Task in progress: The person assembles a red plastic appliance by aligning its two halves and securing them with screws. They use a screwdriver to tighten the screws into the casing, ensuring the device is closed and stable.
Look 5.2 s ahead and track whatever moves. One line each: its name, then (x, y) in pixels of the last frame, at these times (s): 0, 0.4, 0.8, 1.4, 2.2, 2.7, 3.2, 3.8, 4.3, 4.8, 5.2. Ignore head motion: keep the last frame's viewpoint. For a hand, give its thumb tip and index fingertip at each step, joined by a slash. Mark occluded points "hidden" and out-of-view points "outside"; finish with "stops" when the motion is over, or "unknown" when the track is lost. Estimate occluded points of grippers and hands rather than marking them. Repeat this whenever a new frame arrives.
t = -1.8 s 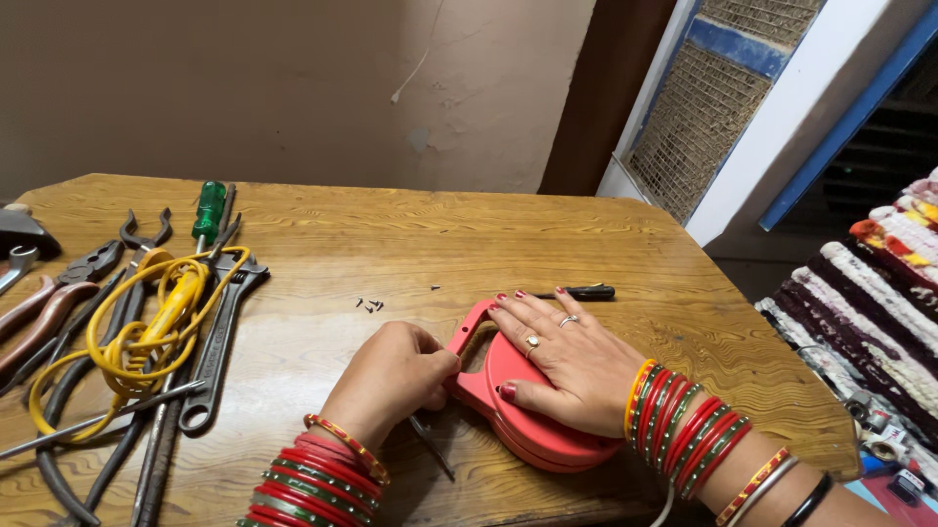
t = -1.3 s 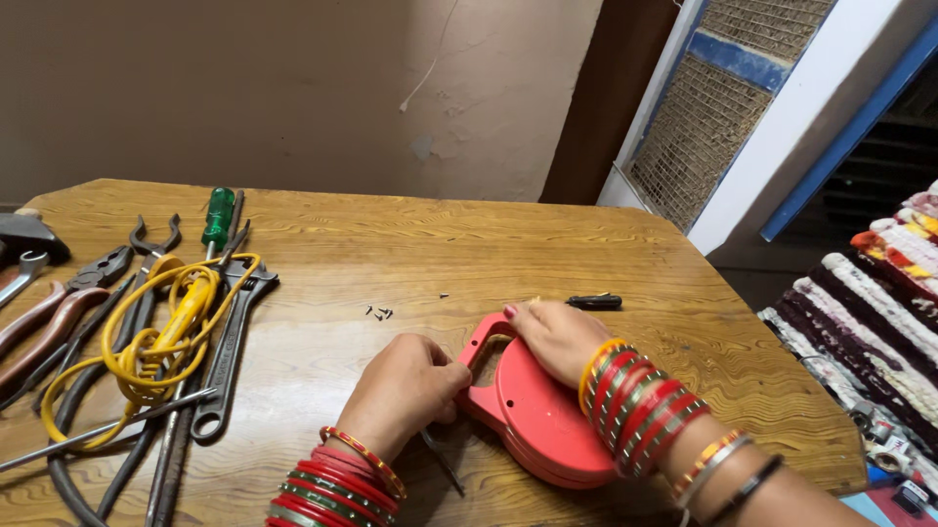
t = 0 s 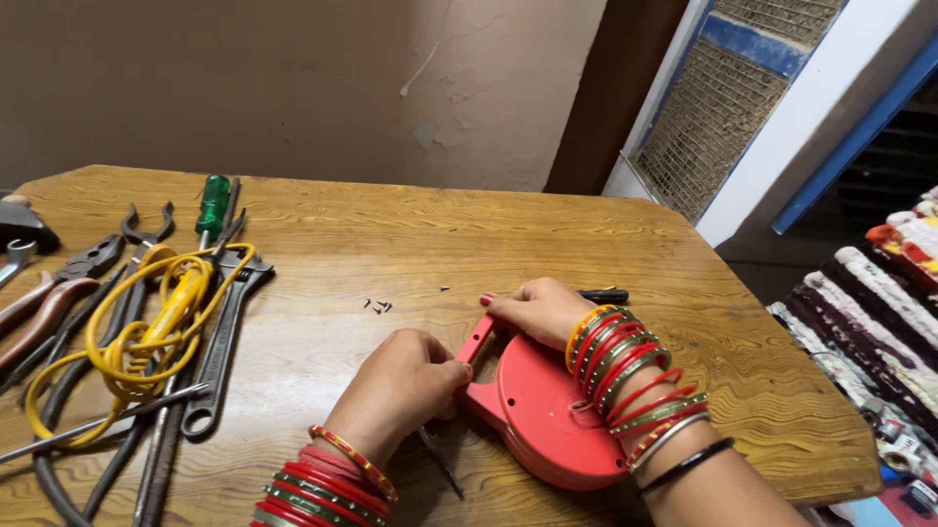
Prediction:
red plastic casing with handle: (548, 405) (545, 407) (543, 405) (533, 394) (533, 401) (535, 403) (531, 396) (523, 405) (510, 387) stops
left hand: (459, 370)/(452, 392) (460, 372)/(457, 392) (462, 364)/(463, 378) (448, 351)/(449, 368) (363, 289)/(357, 288) (363, 290)/(356, 292) (418, 281)/(413, 296) (459, 304)/(463, 300) (459, 330)/(459, 299) (457, 339)/(465, 303) (451, 337)/(465, 308)

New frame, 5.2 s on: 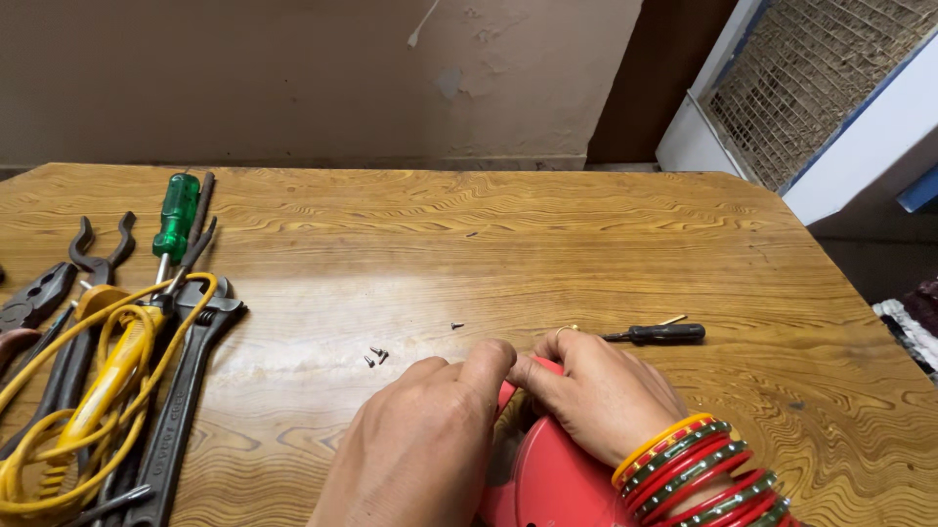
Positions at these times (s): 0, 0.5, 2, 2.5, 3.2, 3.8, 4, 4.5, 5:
red plastic casing with handle: (560, 483) (561, 485) (564, 491) (566, 492) (569, 509) (571, 498) stops
clear grey-blue tester screwdriver: outside outside outside outside outside (379, 356) (428, 379) (449, 358) (457, 364)
left hand: (475, 413)/(494, 371) (480, 418)/(485, 396) (487, 418)/(482, 401) (484, 415)/(482, 393) (400, 468)/(328, 447) (382, 265)/(306, 188) (448, 332)/(395, 239) (464, 345)/(424, 254) (475, 354)/(440, 261)

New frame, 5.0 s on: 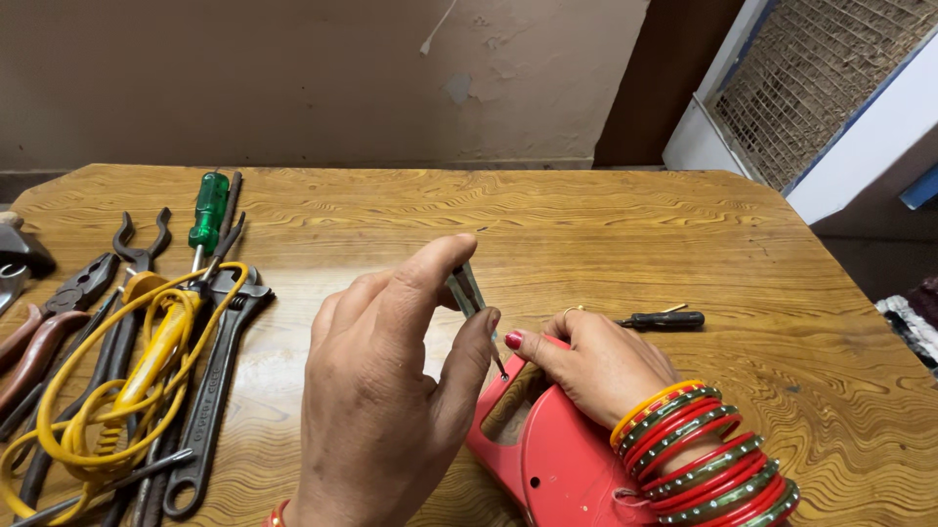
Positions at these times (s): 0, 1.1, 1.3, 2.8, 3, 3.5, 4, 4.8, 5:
clear grey-blue tester screwdriver: (481, 319) (504, 315) (517, 313) hidden hidden hidden (526, 329) (517, 350) (521, 350)
left hand: (492, 325)/(463, 239) (504, 340)/(508, 253) (520, 334)/(522, 252) (568, 304)/(556, 256) (527, 283)/(520, 250) (554, 308)/(551, 255) (566, 306)/(557, 264) (571, 303)/(548, 281) (551, 297)/(543, 260)
right hand: (513, 336)/(547, 360) (519, 338)/(554, 371) (524, 339)/(554, 362) (531, 332)/(553, 343) (520, 339)/(550, 356) (537, 335)/(555, 348) (533, 341)/(553, 348) (535, 337)/(556, 342) (533, 334)/(559, 351)

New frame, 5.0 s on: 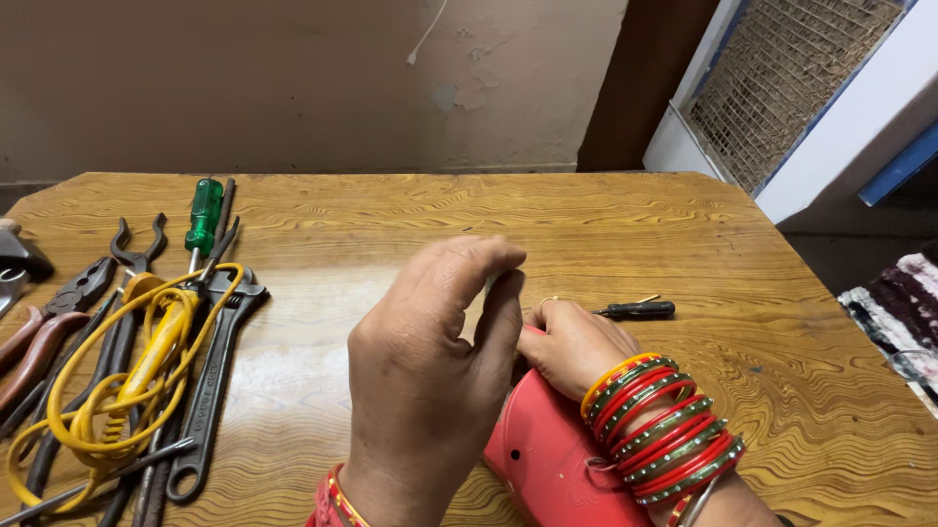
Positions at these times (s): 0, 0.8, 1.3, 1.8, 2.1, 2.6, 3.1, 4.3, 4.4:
clear grey-blue tester screwdriver: (489, 329) (502, 328) hidden hidden hidden (509, 293) (498, 323) hidden hidden
left hand: (516, 282)/(507, 248) (541, 303)/(526, 270) (511, 294)/(507, 247) (505, 290)/(507, 250) (545, 295)/(523, 264) (505, 288)/(508, 241) (535, 299)/(527, 266) (521, 286)/(499, 266) (508, 285)/(490, 265)
right hand: (511, 326)/(538, 343) (505, 335)/(517, 333) (515, 329)/(535, 341) (510, 328)/(536, 343) (509, 324)/(533, 336) (519, 333)/(536, 346) (513, 332)/(537, 341) (514, 330)/(534, 346) (505, 329)/(533, 352)

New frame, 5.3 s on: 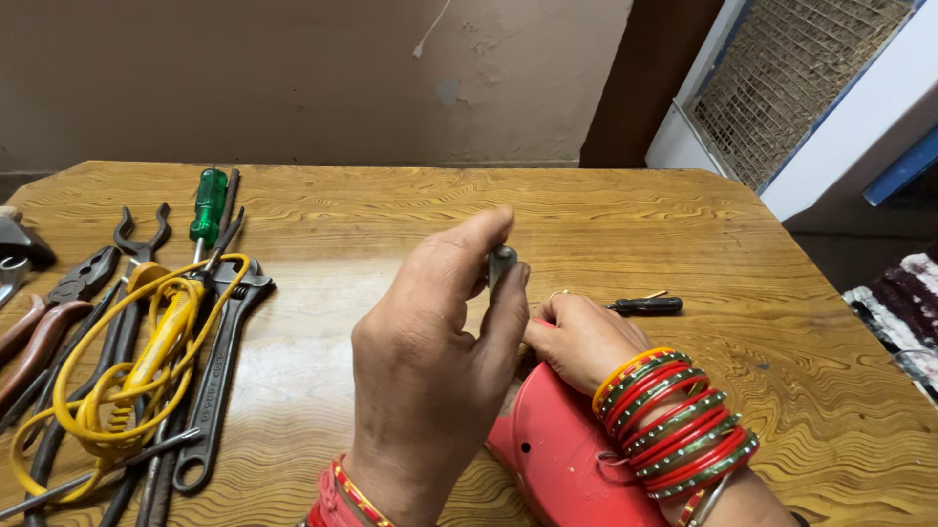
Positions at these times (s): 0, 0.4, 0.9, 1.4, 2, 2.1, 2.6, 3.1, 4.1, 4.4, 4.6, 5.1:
red plastic casing with handle: (564, 444) (564, 446) (565, 442) (564, 450) (567, 442) (565, 438) (554, 425) (557, 420) (555, 421) (554, 419) (554, 418) (562, 422)
clear grey-blue tester screwdriver: (498, 281) (483, 295) (490, 304) (501, 293) (515, 279) (507, 276) (448, 266) (414, 274) (453, 347) (452, 347) (447, 354) (449, 345)
small dark screw: hidden hidden (499, 356) hidden hidden hidden (495, 328) stops
left hand: (519, 277)/(496, 224) (524, 269)/(502, 262) (506, 266)/(505, 228) (531, 271)/(516, 241) (524, 286)/(528, 219) (518, 287)/(519, 215) (441, 249)/(392, 169) (419, 268)/(416, 233) (477, 349)/(453, 367) (474, 348)/(453, 363) (476, 364)/(445, 371) (475, 365)/(450, 366)
right hand: (522, 321)/(546, 345) (515, 324)/(543, 349) (505, 323)/(538, 347) (522, 325)/(541, 345) (514, 320)/(537, 336) (511, 317)/(541, 340) (512, 297)/(550, 328) (524, 299)/(543, 318) (523, 307)/(537, 322) (522, 307)/(535, 313) (524, 304)/(531, 309) (536, 313)/(531, 320)

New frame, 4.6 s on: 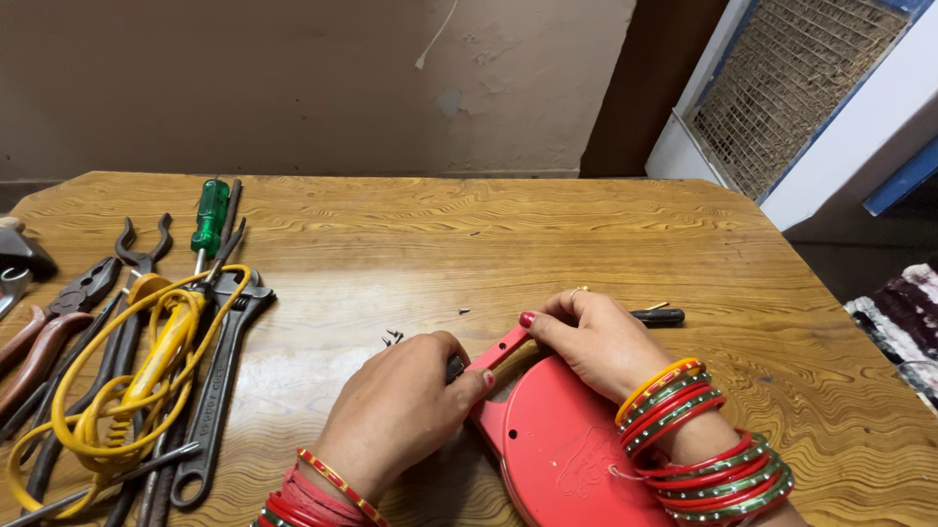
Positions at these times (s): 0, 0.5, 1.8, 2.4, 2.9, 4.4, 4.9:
clear grey-blue tester screwdriver: (454, 369) (457, 360) (442, 289) (480, 305) (485, 306) (499, 285) (495, 287)
left hand: (484, 379)/(452, 386) (484, 381)/(458, 381) (438, 262)/(423, 219) (481, 279)/(469, 236) (495, 287)/(483, 240) (511, 284)/(512, 233) (521, 287)/(529, 243)
right hand: (531, 319)/(536, 323) (542, 328)/(536, 335) (532, 333)/(532, 348) stops

